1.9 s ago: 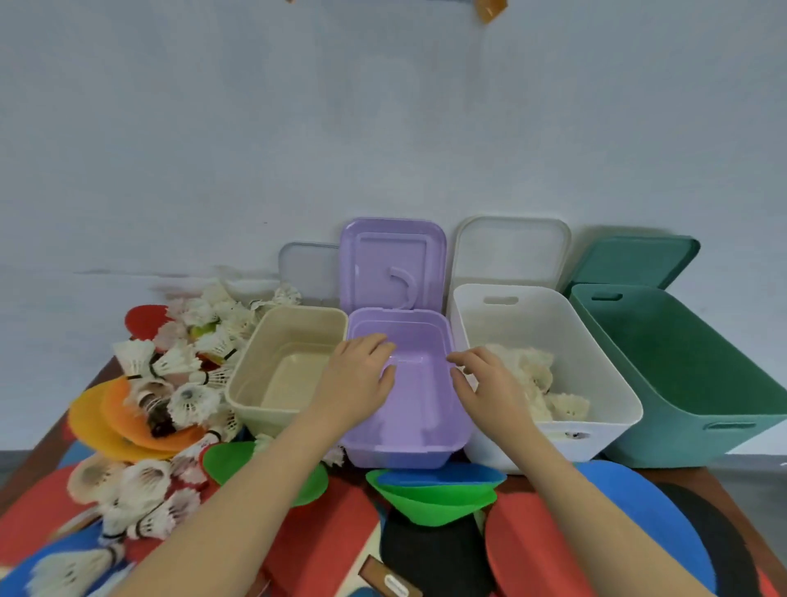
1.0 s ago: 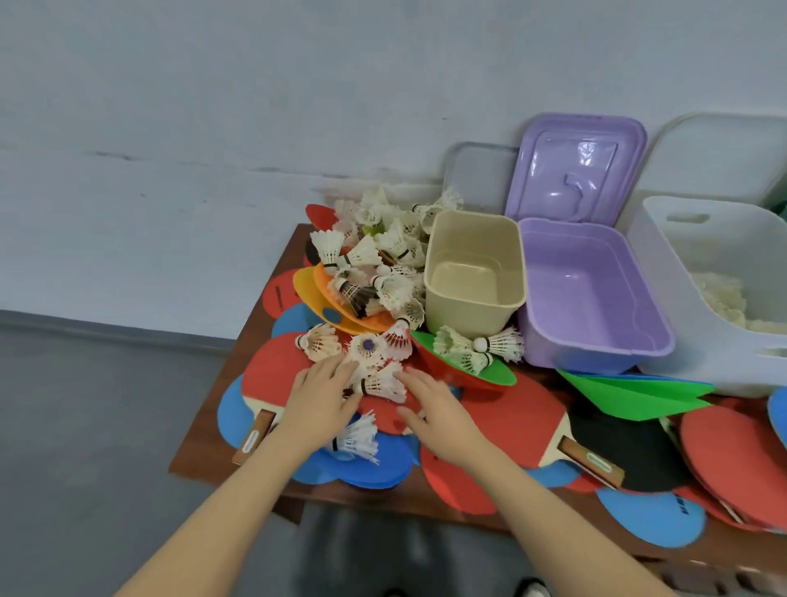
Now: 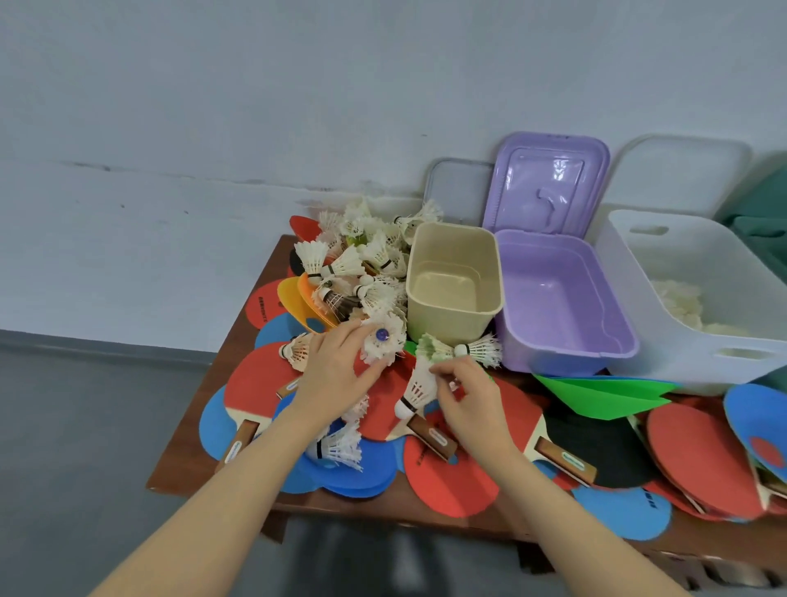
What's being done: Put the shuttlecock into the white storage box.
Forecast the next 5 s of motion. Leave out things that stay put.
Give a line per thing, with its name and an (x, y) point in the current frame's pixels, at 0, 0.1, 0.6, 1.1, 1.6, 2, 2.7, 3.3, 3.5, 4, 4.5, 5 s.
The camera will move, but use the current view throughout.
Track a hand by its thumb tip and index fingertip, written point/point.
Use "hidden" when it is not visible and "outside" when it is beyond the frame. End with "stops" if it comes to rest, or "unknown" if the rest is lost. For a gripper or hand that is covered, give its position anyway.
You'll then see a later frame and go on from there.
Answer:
white shuttlecock with blue-marked tip: (382, 336) (401, 324) (612, 271) hidden hidden hidden hidden hidden hidden hidden hidden hidden
white shuttlecock with black band: (418, 388) (450, 367) (651, 306) (735, 303) hidden hidden hidden hidden hidden hidden hidden hidden
white feather shuttlecock: hidden hidden (306, 419) (306, 419) (306, 419) (306, 419) (315, 420) (347, 389) (388, 346) (611, 275) hidden hidden
white shuttlecock with black band: (354, 407) (354, 407) (354, 407) (354, 407) (354, 407) (354, 407) (354, 407) (403, 408) (438, 364) (649, 288) (716, 278) hidden
left hand: (387, 355)/(377, 328) (410, 343)/(396, 316) (627, 291)/(598, 269) (698, 288)/(684, 265) (611, 292)/(598, 275) (445, 334)/(436, 320) (312, 406)/(312, 385) (334, 363)/(335, 368) (376, 322)/(375, 325) (605, 251)/(599, 259) (684, 228)/(676, 222) (633, 251)/(623, 244)
right hand: (440, 378)/(432, 372) (471, 365)/(462, 358) (692, 308)/(687, 300) (752, 301)/(748, 292) (668, 306)/(660, 299) (508, 343)/(503, 338) (362, 430)/(351, 422) (411, 398)/(403, 397) (456, 357)/(450, 356) (689, 287)/(684, 278) (751, 259)/(743, 249) (682, 270)/(673, 265)

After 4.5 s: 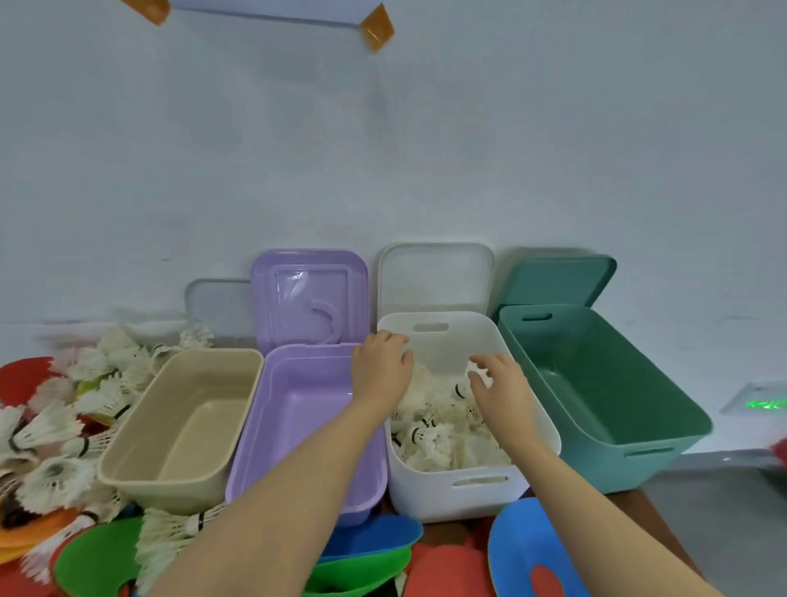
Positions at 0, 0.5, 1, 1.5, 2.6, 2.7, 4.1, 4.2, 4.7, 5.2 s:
cream feather shuttlecock: outside outside outside outside outside outside (418, 353) (418, 349) hidden hidden
white shuttlecock with black band: outside outside outside outside outside outside (453, 355) (452, 354) hidden hidden
left hand: (406, 345)/(405, 336) (339, 386)/(339, 374) (59, 501)/(88, 486) outside outside outside (420, 370)/(409, 325) (417, 367)/(404, 319) (333, 393)/(337, 357) (113, 532)/(137, 505)
right hand: (475, 370)/(470, 358) (400, 397)/(395, 391) (158, 507)/(162, 500) outside outside outside (449, 367)/(454, 351) (443, 365)/(454, 343) (398, 401)/(395, 384) (199, 520)/(202, 504)

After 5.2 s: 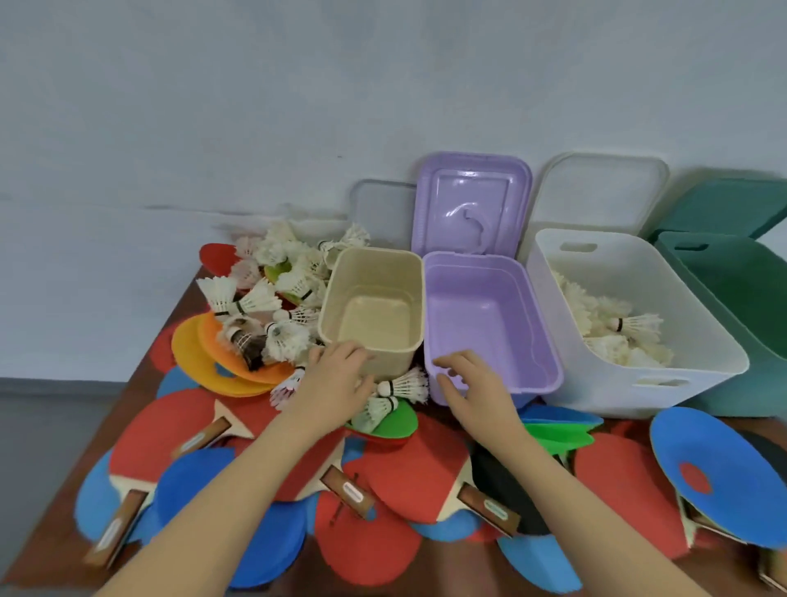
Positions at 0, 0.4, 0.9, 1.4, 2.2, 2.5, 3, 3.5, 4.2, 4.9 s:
pinkish white shuttlecock: (288, 389) (288, 389) (288, 389) (298, 386) (286, 357) (360, 302) (585, 260) (577, 272) hidden hidden
white feather shuttlecock: (375, 412) (375, 412) (375, 412) (361, 415) (352, 384) (428, 328) (633, 282) hidden hidden hidden
left hand: (372, 374)/(371, 361) (333, 422)/(326, 404) (316, 430)/(306, 386) (296, 406)/(297, 382) (282, 379)/(271, 350) (365, 326)/(344, 293) (591, 271)/(573, 250) (565, 283)/(564, 254) (384, 334)/(379, 323) (352, 418)/(361, 377)
right hand: (440, 375)/(432, 365) (376, 418)/(384, 395) (369, 446)/(381, 421) (351, 404)/(362, 388) (377, 381)/(370, 381) (456, 328)/(450, 328) (664, 282)/(656, 280) (632, 305)/(626, 297) (462, 331)/(452, 331) (376, 409)/(400, 377)

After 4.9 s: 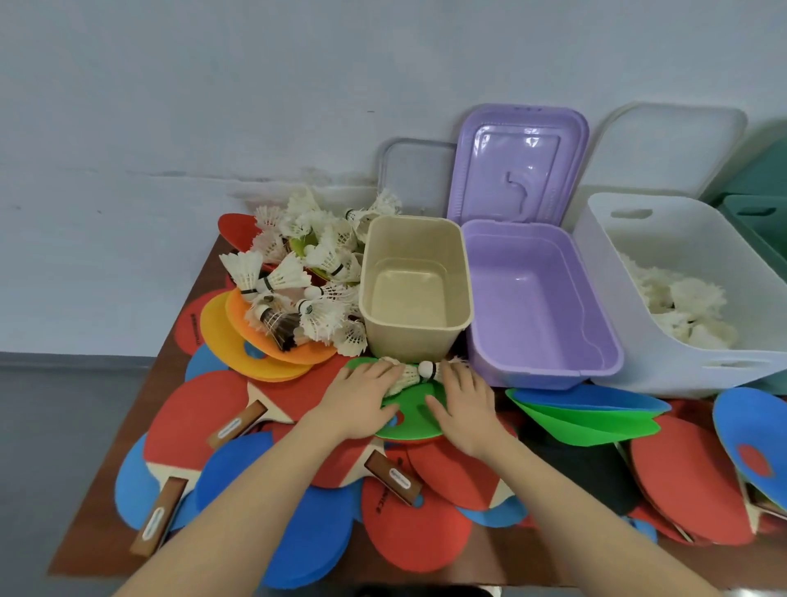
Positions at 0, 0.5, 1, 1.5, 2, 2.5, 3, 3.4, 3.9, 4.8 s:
ivory shuttlecock with black band: (401, 375) (409, 391) (404, 392) (417, 389) (488, 324) (664, 249) hidden hidden hidden hidden
white shuttlecock with black band: (440, 369) (440, 379) (444, 391) (456, 392) (535, 342) (751, 266) hidden hidden hidden hidden
white feather shuttlecock: (320, 318) (320, 318) (320, 318) (320, 318) (320, 318) (320, 318) (320, 318) (320, 318) (331, 306) (354, 284)
left hand: (399, 400)/(405, 357) (404, 405)/(412, 372) (412, 401)/(404, 374) (409, 382)/(410, 374) (487, 319)/(485, 303) (679, 245)/(672, 237) (659, 241)/(636, 237) (557, 250)/(537, 252) (345, 283)/(341, 277) (304, 280)/(305, 249)
right hand: (424, 391)/(444, 356) (433, 412)/(433, 381) (453, 412)/(444, 391) (462, 400)/(451, 389) (550, 351)/(538, 336) (766, 273)/(757, 258) (720, 252)/(709, 238) (611, 259)/(602, 247) (396, 284)/(390, 270) (361, 260)/(353, 258)

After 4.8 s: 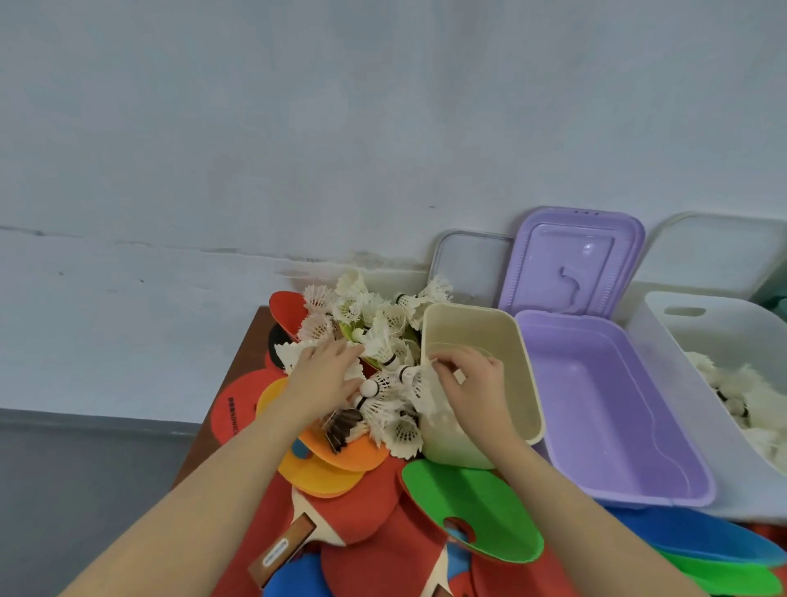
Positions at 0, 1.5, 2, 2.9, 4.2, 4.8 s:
white feather shuttlecock: (348, 367) (759, 340) hidden hidden hidden hidden
white feather shuttlecock: (424, 388) outside (760, 346) hidden hidden hidden
white feather shuttlecock: (291, 357) (291, 357) (291, 357) (291, 357) (353, 312) (685, 337)
white shuttlecock with black band: (378, 343) (378, 343) hidden hidden (436, 331) (701, 354)
left hand: (362, 373)/(363, 339) (769, 364)/(741, 341) (715, 347)/(708, 314) (454, 335)/(452, 322) (366, 325)/(363, 326) (700, 349)/(684, 350)
right hand: (433, 363)/(426, 361) outside outside (531, 328)/(517, 319) (450, 349)/(449, 348) (741, 379)/(740, 375)

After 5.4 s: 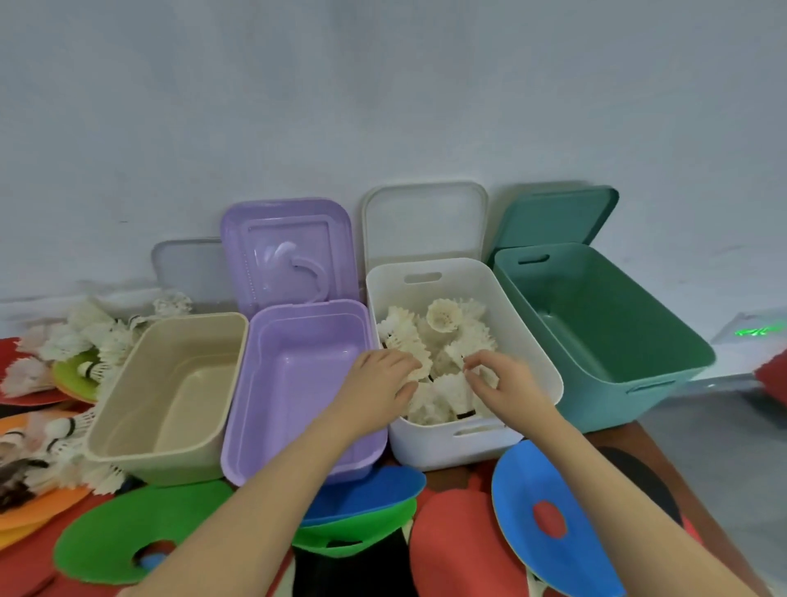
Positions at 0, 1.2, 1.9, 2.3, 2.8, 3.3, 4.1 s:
white shuttlecock with black band: (172, 305) (172, 305) (170, 308) (177, 291) (194, 300) (189, 293) (421, 284)
white feather shuttlecock: hidden hidden (125, 317) (134, 316) (154, 313) (122, 295) (375, 290)
left hand: (415, 372)/(423, 354) (104, 341)/(124, 327) (123, 329)/(145, 333) (125, 323)/(147, 306) (155, 319)/(157, 291) (113, 284)/(117, 271) (366, 267)/(368, 270)
right hand: (469, 372)/(462, 370) (185, 326)/(185, 314) (163, 302)/(163, 299) (175, 285)/(170, 282) (192, 294)/(185, 291) (187, 287)/(177, 283) (428, 282)/(422, 274)

